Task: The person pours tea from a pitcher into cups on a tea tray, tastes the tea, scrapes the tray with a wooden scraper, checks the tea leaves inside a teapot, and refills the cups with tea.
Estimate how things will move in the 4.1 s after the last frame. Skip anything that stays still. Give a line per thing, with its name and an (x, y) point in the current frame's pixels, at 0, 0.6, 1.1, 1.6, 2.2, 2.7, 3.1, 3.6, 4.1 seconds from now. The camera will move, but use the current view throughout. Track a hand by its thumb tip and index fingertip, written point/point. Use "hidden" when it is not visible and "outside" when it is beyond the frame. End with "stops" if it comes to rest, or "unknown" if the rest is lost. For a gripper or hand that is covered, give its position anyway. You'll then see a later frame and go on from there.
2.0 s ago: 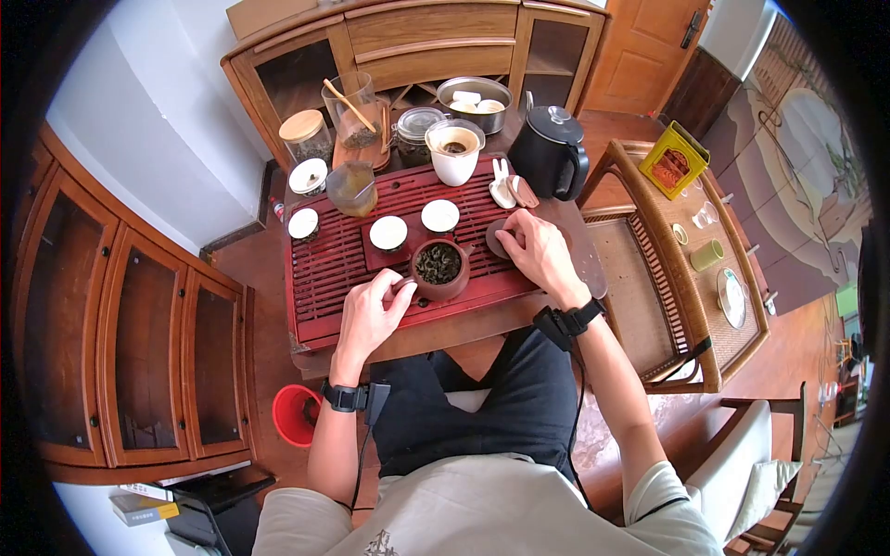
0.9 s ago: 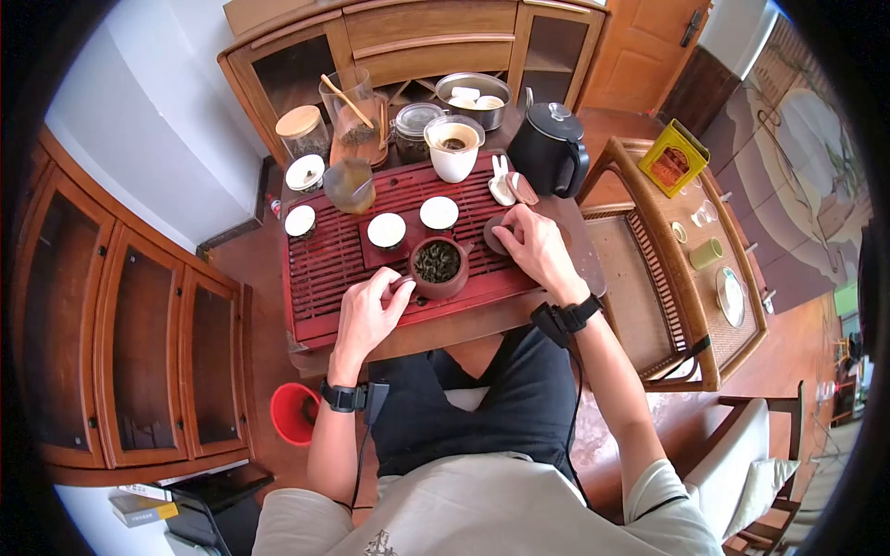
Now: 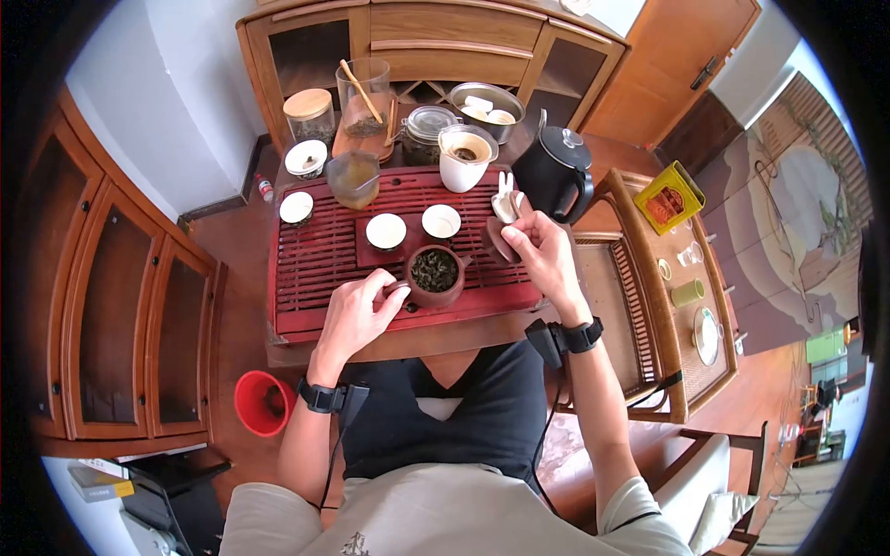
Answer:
brown clay teapot lid: (501, 239) (489, 239) (433, 263) hidden hidden (464, 268) (556, 235) (559, 244) (563, 246)
brown clay teapot: (435, 275) (435, 275) (435, 275) (435, 275) (472, 269) (463, 275) (556, 241) (559, 248) (562, 251)
left hand: (404, 290)/(392, 288) (402, 291)/(389, 291) (404, 292)/(389, 290) (403, 288)/(397, 284) (456, 316)/(451, 320) (489, 339)/(488, 333) (438, 317)/(449, 307) (384, 267)/(391, 266) (382, 264)/(389, 263)
right hand: (503, 230)/(509, 233) (492, 230)/(501, 233) (430, 263)/(454, 256) (426, 271)/(438, 266) (459, 288)/(484, 251) (450, 308)/(476, 250) (537, 263)/(571, 212) (543, 260)/(573, 230) (547, 263)/(577, 228)

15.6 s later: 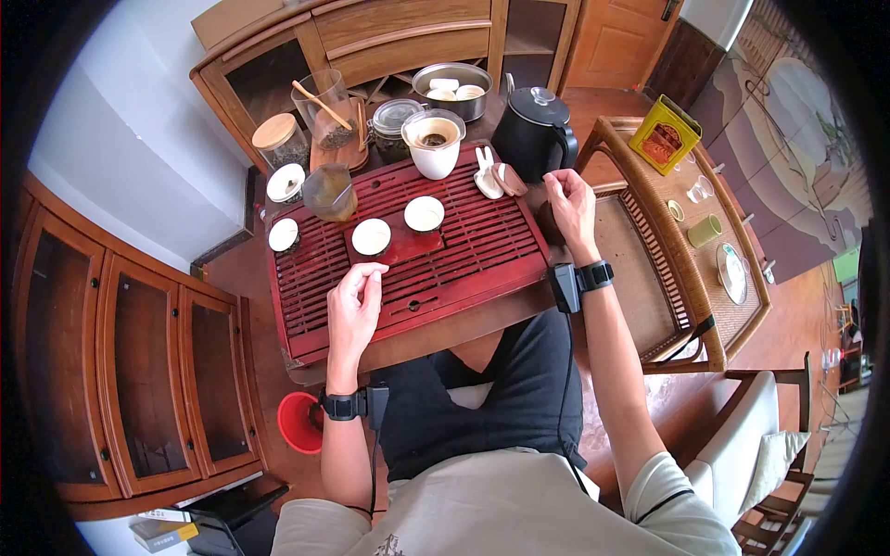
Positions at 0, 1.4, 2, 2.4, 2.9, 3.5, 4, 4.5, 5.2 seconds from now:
right hand: (548, 174)/(549, 180) (548, 175)/(549, 181) (551, 178)/(551, 183) (549, 177)/(550, 182) (549, 177)/(549, 182) (549, 177)/(549, 182) (548, 177)/(549, 184) (547, 177)/(548, 183) (543, 153)/(538, 158)

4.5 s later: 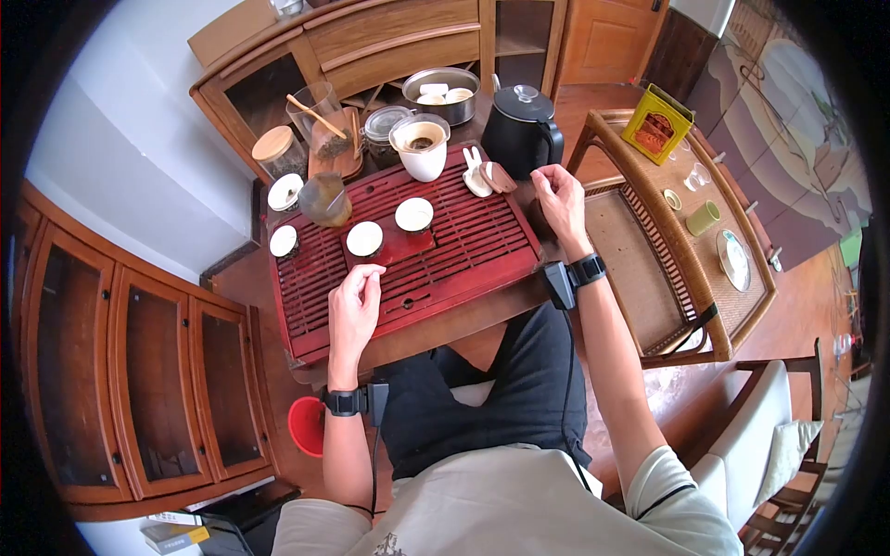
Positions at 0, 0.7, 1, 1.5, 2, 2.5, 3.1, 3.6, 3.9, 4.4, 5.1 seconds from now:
glass pitcher of tea: (324, 200) (324, 200) (324, 200) (324, 200) (328, 194) (327, 194) (315, 182) (336, 188) (351, 183) (351, 183) hidden
glass tea strainer: (419, 135) (419, 135) (419, 135) (419, 135) (419, 135) (419, 135) (419, 135) (419, 135) (419, 135) (422, 132) (399, 117)
left hand: (374, 274)/(379, 271) (374, 273)/(379, 271) (348, 265)/(357, 260) (305, 167)/(315, 163) (353, 202)/(312, 166) (348, 209)/(307, 170) (335, 195)/(291, 156) (351, 198)/(313, 163) (364, 172)/(321, 134) (448, 152)/(408, 100) (423, 132)/(374, 82)
right hand: (535, 172)/(537, 178) (525, 148)/(520, 153) (519, 169)/(515, 174) (496, 182)/(499, 184) (494, 185)/(498, 185) (493, 185)/(496, 186) (492, 186)/(496, 185) (493, 185)/(496, 185) (492, 185)/(495, 186) (487, 190)/(492, 190) (484, 190)/(490, 191)

